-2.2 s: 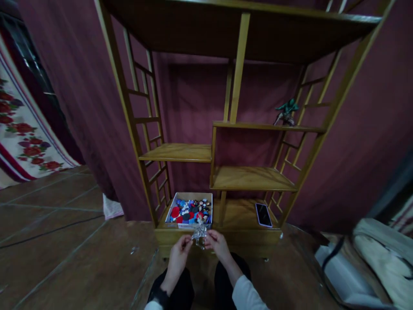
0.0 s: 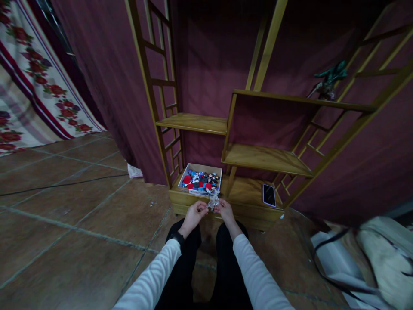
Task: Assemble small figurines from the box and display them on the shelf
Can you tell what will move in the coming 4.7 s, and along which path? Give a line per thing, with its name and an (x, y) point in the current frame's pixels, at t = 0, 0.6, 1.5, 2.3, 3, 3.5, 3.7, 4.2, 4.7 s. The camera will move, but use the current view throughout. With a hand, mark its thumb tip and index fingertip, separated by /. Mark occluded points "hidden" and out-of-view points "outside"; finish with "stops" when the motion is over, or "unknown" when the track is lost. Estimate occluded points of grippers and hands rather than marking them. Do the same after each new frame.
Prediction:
shiny silver deer figurine: (213, 201) (213, 201) (211, 200) (211, 200) (212, 200) (211, 200) (211, 201) (208, 200) (221, 188)
left hand: (209, 210)/(207, 208) (210, 210)/(208, 208) (209, 207)/(206, 207) (212, 209)/(208, 208) (207, 206)/(206, 205) (206, 206)/(207, 205) (207, 207)/(207, 206) (204, 206)/(205, 206) (214, 196)/(216, 196)
right hand: (216, 202)/(215, 201) (216, 201)/(216, 200) (214, 204)/(215, 198) (211, 206)/(211, 205) (212, 206)/(212, 204) (211, 207)/(211, 205) (211, 207)/(211, 204) (212, 207)/(212, 205) (226, 199)/(223, 197)

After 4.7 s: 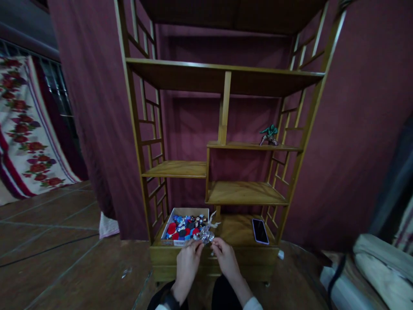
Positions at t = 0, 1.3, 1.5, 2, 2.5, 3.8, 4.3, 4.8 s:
shiny silver deer figurine: (207, 233) (249, 125) (247, 126) (241, 132) (239, 133) (239, 130) (239, 129) (239, 133)
left hand: (201, 245)/(203, 243) (247, 130)/(247, 132) (245, 130)/(245, 133) (241, 135)/(239, 134) (242, 135)/(238, 135) (240, 137)/(240, 137) (245, 137)/(243, 140) (246, 146)/(246, 146)
right hand: (213, 245)/(210, 244) (254, 133)/(253, 133) (251, 134)/(251, 134) (246, 138)/(244, 137) (245, 140)/(243, 138) (246, 142)/(244, 142) stops

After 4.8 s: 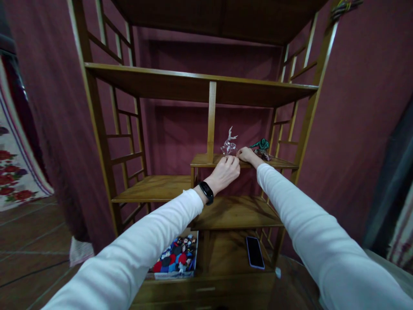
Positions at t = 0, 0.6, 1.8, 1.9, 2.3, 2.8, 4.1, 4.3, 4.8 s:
left hand: (236, 168)/(236, 166) (194, 251)/(200, 250) (155, 289)/(160, 287) (154, 283)/(159, 281) (159, 254)/(163, 252) (159, 252)/(162, 248) (164, 264)/(163, 255) (158, 256)/(159, 252) (151, 251)/(154, 250)
right hand: (238, 158)/(238, 158) (238, 159)/(238, 159) (185, 290)/(184, 288) (182, 286)/(181, 284) (184, 256)/(182, 253) (184, 253)/(179, 249) (187, 255)/(183, 255) (184, 253)/(179, 254) (170, 244)/(166, 244)

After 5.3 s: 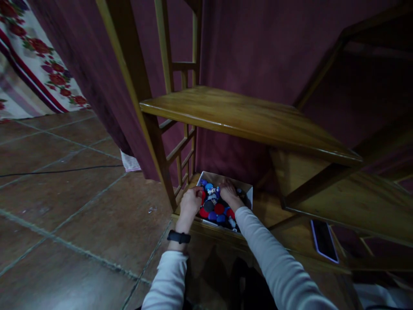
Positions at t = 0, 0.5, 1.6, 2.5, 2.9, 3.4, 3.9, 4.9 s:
light blue round base: (221, 219) (221, 219) (221, 219) (223, 206) (230, 204) (230, 201) stops
small white and purple figurine: (212, 195) (212, 195) (232, 199) (245, 201) (239, 198) stops
left hand: (201, 193)/(203, 191) (204, 194)/(206, 190) (234, 204)/(231, 198) (224, 208)/(225, 205) (234, 208)/(233, 200) (237, 211)/(235, 195) (231, 210)/(237, 203) (239, 209)/(233, 198)
right hand: (223, 188)/(220, 186) (224, 192)/(218, 190) (240, 203)/(238, 198) (249, 198)/(249, 196) (243, 198)/(242, 194) (243, 198)/(241, 194) (244, 200)/(243, 193) (245, 202)/(242, 194)

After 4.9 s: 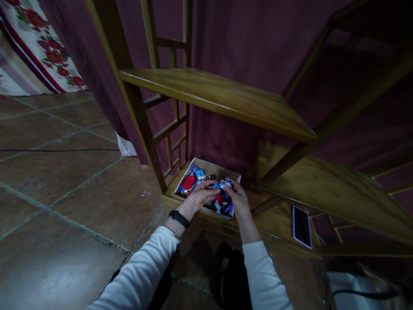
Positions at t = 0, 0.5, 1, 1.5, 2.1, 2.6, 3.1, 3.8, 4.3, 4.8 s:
light blue round base: (217, 185) (218, 185) (219, 187) (197, 175) (188, 169) (196, 172) (208, 181) (212, 183) stops
left hand: (221, 192)/(218, 183) (218, 190)/(219, 184) (219, 189)/(218, 186) (196, 176)/(195, 173) (187, 171)/(186, 168) (194, 174)/(193, 171) (207, 182)/(205, 179) (212, 184)/(211, 181) stops
right hand: (227, 186)/(227, 180) (227, 186)/(226, 179) (225, 185)/(225, 180) (234, 186)/(232, 180) (225, 199)/(218, 199) (226, 196)/(222, 197) (225, 182)/(224, 179) (219, 185)/(222, 175) (219, 185)/(222, 178) (219, 183)/(221, 178)

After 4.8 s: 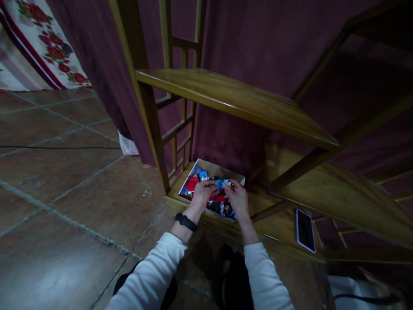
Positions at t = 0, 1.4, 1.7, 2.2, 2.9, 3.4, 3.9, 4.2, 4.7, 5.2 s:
left hand: (221, 186)/(219, 184) (221, 187)/(218, 188) (221, 190)/(217, 190) (218, 188)/(216, 185) (224, 194)/(221, 184) (223, 195)/(222, 187) (220, 185)/(218, 183) (219, 185)/(216, 185) (221, 184)/(218, 183) (224, 186)/(220, 182)
right hand: (225, 185)/(227, 181) (224, 190)/(221, 185) (224, 193)/(220, 188) (225, 189)/(225, 179) (224, 188)/(222, 186) (224, 191)/(222, 188) (226, 186)/(222, 184) (223, 186)/(221, 186) (223, 189)/(223, 181) (220, 192)/(220, 183)

